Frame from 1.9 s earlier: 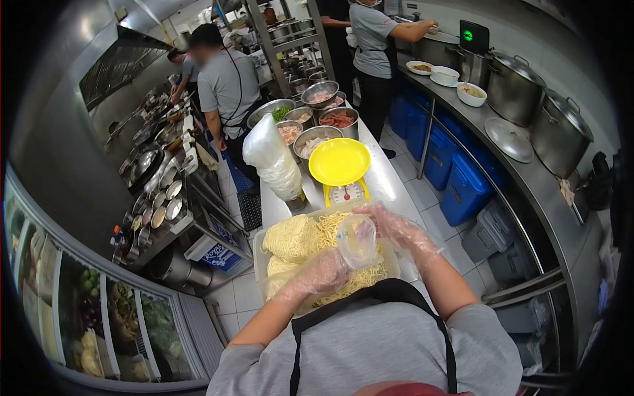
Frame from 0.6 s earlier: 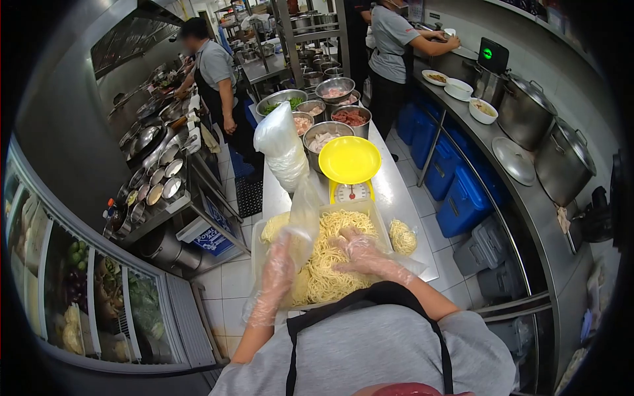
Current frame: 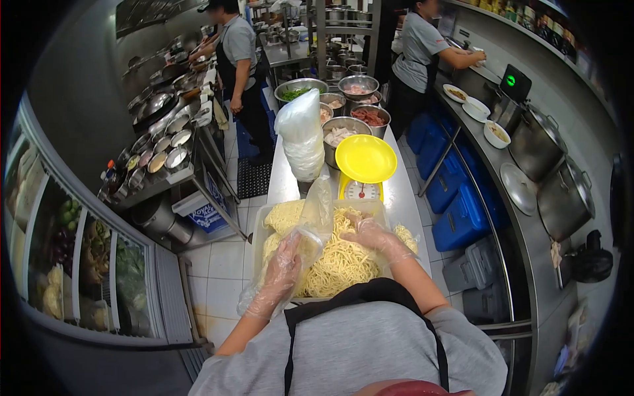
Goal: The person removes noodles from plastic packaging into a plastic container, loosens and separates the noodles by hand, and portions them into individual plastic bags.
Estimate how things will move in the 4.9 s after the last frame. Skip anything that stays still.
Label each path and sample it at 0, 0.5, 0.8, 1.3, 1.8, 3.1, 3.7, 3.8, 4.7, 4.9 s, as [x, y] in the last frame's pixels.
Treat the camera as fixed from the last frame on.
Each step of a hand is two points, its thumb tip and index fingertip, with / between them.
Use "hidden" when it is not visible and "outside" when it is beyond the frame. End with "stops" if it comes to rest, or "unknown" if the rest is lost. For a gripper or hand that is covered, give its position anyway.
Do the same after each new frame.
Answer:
clear plastic portion bag: [316, 211] [316, 214] [317, 215] [317, 214] [318, 215] [318, 217] [315, 217] [298, 218] [311, 213] [312, 212]
loose yellow noodles: [339, 261] [339, 261] [339, 261] [339, 261] [339, 261] [339, 261] [345, 219] [337, 228] [342, 247] [339, 254]
right hand: [342, 238]/[347, 212] [346, 260]/[340, 234] [353, 259]/[342, 240] [352, 229]/[353, 210] [354, 231]/[353, 210] [344, 235]/[344, 209] [353, 237]/[349, 208] [352, 246]/[345, 216] [357, 259]/[352, 234] [353, 260]/[347, 234]

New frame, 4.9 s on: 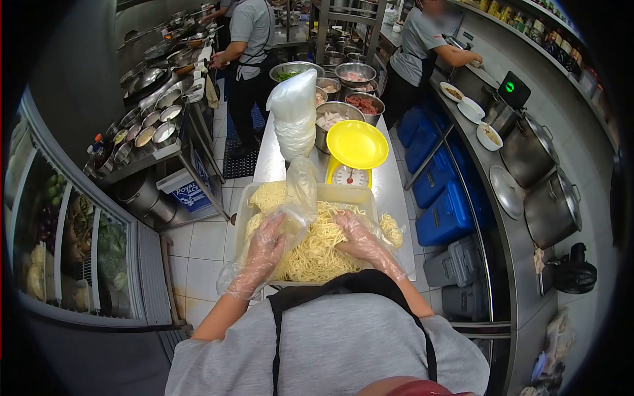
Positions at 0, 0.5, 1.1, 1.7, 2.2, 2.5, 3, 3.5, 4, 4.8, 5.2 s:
clear plastic portion bag: [300, 193] [306, 194] [318, 152] [281, 186] [313, 189] [313, 195] [340, 187] [326, 201] [334, 213] [326, 226] [316, 215]
loose yellow noodles: [325, 238] [320, 248] [316, 240] [334, 218] [317, 247] [321, 245] [335, 225] [336, 226] [337, 213] [327, 226] [327, 217]
left hand: [283, 238]/[283, 214] [280, 230]/[276, 208] [282, 182]/[282, 159] [258, 217]/[252, 191] [307, 243]/[320, 213] [309, 253]/[332, 224] [316, 232]/[324, 220] [338, 250]/[336, 244] [340, 263]/[341, 252] [306, 228]/[327, 197] [283, 220]/[284, 183]
right hand: [339, 246]/[334, 219] [335, 257]/[334, 225] [336, 253]/[331, 216] [337, 231]/[339, 205] [322, 246]/[318, 228] [326, 241]/[321, 222] [338, 228]/[338, 209] [333, 232]/[335, 210] [323, 237]/[323, 212] [321, 232]/[338, 199] [356, 228]/[351, 213]

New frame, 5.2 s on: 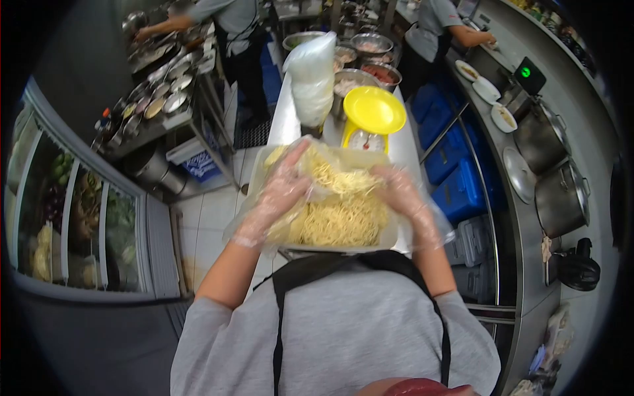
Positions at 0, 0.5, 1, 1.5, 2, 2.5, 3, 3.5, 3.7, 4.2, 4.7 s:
clear plastic portion bag: [335, 174] [317, 191] [321, 186] [324, 193] [337, 160] [388, 111] [404, 106] [429, 92] stops
loose yellow noodles: [344, 180] [332, 162] [340, 218] [340, 218] [340, 218] [340, 218] [340, 218] [340, 218] [340, 218] [346, 213] [356, 140]
left hand: [301, 179]/[303, 141] [317, 184]/[326, 153] [311, 182]/[321, 147] [312, 192]/[326, 154] [338, 117]/[346, 96] [379, 82]/[374, 63] [390, 87]/[376, 66] [377, 174]/[373, 122] [351, 201]/[347, 159] [343, 206]/[335, 163] [378, 194]/[372, 178]
right hand: [376, 190]/[370, 175] [320, 152]/[325, 140] [335, 195]/[330, 149] [342, 162]/[335, 147] [345, 210]/[340, 191] [347, 212]/[348, 192] [348, 212]/[349, 193] [349, 184]/[356, 170] [346, 194]/[343, 182] [355, 209]/[343, 193] [356, 145]/[354, 120]

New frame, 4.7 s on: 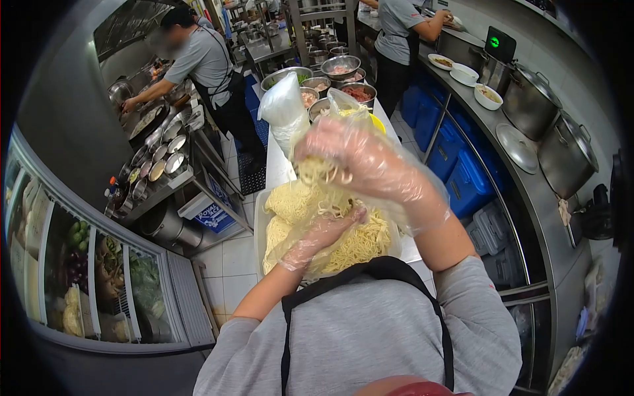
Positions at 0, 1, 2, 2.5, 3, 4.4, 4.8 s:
clear plastic portion bag: [346, 105] [346, 105] [346, 105] [346, 105] [346, 105] [352, 124] [350, 120]
loose yellow noodles: [322, 173] [344, 125] [340, 101] [323, 83] [371, 75] [341, 75] [360, 223]
left hand: [363, 215]/[357, 200] [285, 222]/[285, 215] [336, 223]/[334, 211] [319, 243]/[324, 215] [358, 206]/[359, 208] [338, 114]/[338, 97] [338, 113]/[340, 102]
right hand: [320, 179]/[308, 159] [354, 129]/[365, 111] [340, 111]/[348, 94] [337, 51]/[355, 41] [352, 6]/outside [338, 65]/[344, 63] [344, 85]/[345, 80]

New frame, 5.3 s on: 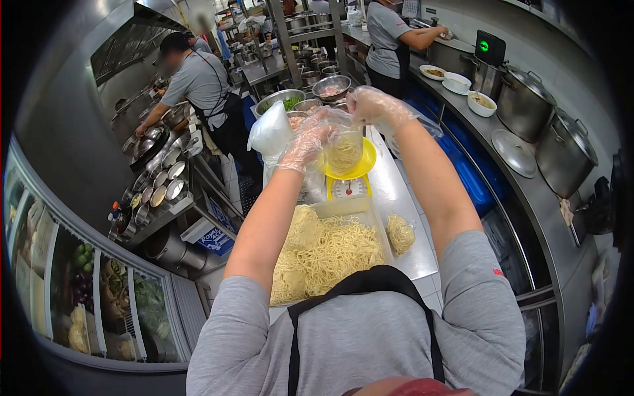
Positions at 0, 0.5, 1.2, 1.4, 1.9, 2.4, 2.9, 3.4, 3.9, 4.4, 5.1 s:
loose yellow noodles: [340, 252] [340, 252] [340, 252] [326, 243] [315, 248] [286, 215] [335, 136] [352, 259] stops
left hand: [334, 129]/[334, 115] [329, 126]/[324, 110] [346, 234]/[338, 201] [338, 253]/[320, 218] [340, 261]/[328, 229] [334, 262]/[335, 248] [327, 266]/[331, 246] [329, 266]/[332, 248] [326, 269]/[334, 248] [328, 255]/[327, 230] [336, 249]/[322, 207]
right hand: [358, 121]/[360, 115] [341, 121]/[344, 116] [339, 242]/[331, 228] [332, 254]/[325, 238] [319, 249]/[309, 238] [308, 105]/[309, 97] [336, 121]/[332, 118] [328, 105]/[331, 104] [352, 103]/[355, 103] [343, 234]/[340, 232] [320, 226]/[313, 221]

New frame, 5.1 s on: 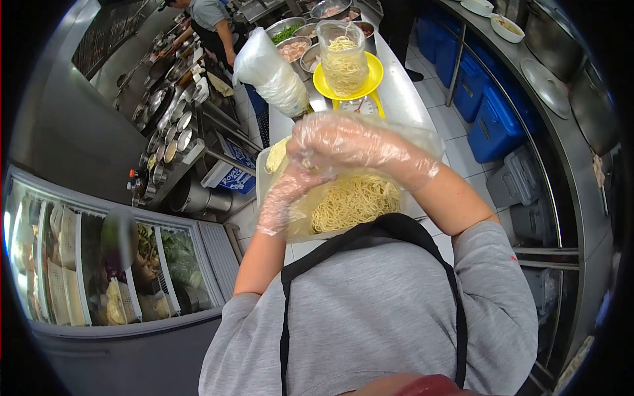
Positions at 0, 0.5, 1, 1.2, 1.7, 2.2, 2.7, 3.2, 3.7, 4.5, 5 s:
loose yellow noodles: [355, 198] [231, 44] [281, 4] outside [335, 192] [335, 192] [335, 192] [335, 192] [335, 192] [333, 189] [347, 176]
left hand: [336, 179]/[317, 132] [337, 179]/[342, 171] [334, 184]/[337, 175] [335, 185]/[337, 176] [336, 185]/[337, 176] [339, 187]/[341, 174] [339, 191]/[339, 176] [339, 194]/[339, 177] [339, 198]/[340, 178] [325, 185]/[316, 166] [326, 185]/[325, 168]
right hand: [307, 154]/[299, 149] [245, 36]/[244, 28] outside outside [315, 32]/[308, 18] [349, 179]/[340, 170] [348, 180]/[346, 165] stops

